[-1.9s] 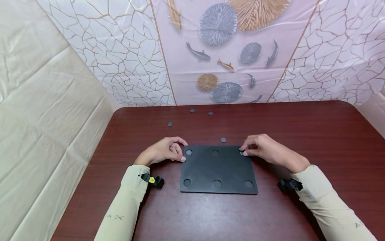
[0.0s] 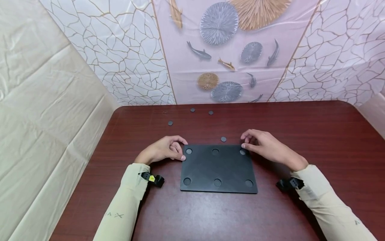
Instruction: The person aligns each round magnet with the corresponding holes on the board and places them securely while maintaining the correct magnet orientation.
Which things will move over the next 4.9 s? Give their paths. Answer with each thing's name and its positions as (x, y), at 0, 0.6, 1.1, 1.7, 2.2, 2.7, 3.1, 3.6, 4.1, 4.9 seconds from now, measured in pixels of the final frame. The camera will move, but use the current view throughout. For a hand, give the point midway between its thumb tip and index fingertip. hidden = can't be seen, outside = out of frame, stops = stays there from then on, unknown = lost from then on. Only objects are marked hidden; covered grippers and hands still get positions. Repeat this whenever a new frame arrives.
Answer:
left hand: (189, 152) (189, 152) (189, 152) (190, 151) (190, 152) (189, 146) (182, 137) (179, 129) (173, 126) (176, 126)

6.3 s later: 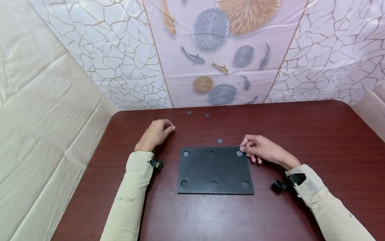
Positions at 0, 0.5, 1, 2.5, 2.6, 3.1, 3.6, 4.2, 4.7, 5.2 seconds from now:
round gray magnet: hidden hidden (185, 130) (201, 139) (202, 140) (204, 145) (206, 150) (207, 153) (209, 153) (212, 153)
left hand: (178, 128) (186, 133) (190, 131) (207, 140) (207, 141) (211, 148) (210, 150) (212, 154) (214, 153) (217, 151)

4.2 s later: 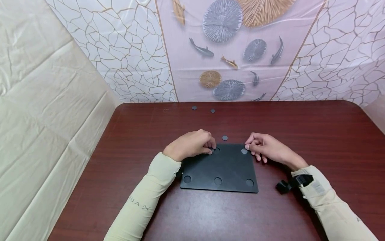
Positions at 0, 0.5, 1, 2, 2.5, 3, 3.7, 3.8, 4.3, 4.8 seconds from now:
left hand: (217, 151) (220, 150) (222, 149) (209, 139) (195, 137) (192, 144) stops
right hand: (248, 147) (249, 147) (249, 147) (249, 147) (248, 147) (248, 146) (249, 142) (250, 141) (246, 132) (238, 121)

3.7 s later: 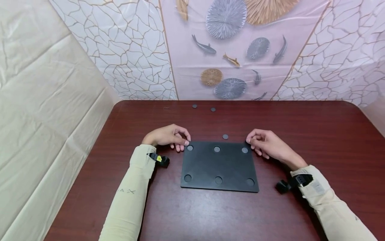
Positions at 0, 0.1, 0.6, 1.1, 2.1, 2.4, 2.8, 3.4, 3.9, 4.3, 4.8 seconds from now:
right hand: (250, 142) (251, 141) (248, 132) (239, 120) (224, 104) (221, 105) (219, 111) (218, 111) stops

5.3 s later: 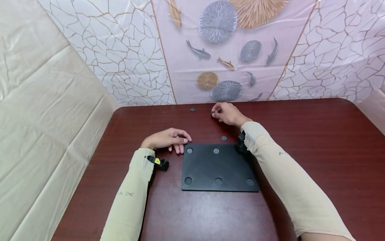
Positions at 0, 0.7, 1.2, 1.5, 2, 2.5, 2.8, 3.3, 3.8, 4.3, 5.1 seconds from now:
round gray magnet: (213, 112) (211, 115) (211, 118) (211, 120) (211, 123) (208, 125) (207, 130) (206, 138) (201, 144) (198, 152) (192, 170)
right hand: (216, 114) (214, 114) (214, 117) (214, 120) (214, 124) (210, 126) (209, 131) (207, 141) (203, 146) (199, 153) (195, 169)

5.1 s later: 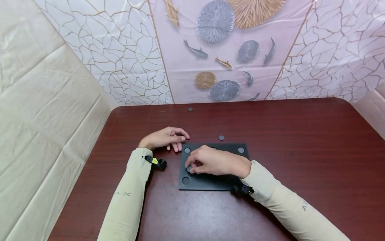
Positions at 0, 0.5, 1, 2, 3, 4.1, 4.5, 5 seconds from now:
round gray magnet: (189, 169) (187, 177) (186, 178) (185, 180) stops
right hand: (192, 169) (191, 178) (191, 179) (192, 181) (190, 171) (214, 140) (220, 136) (225, 137)

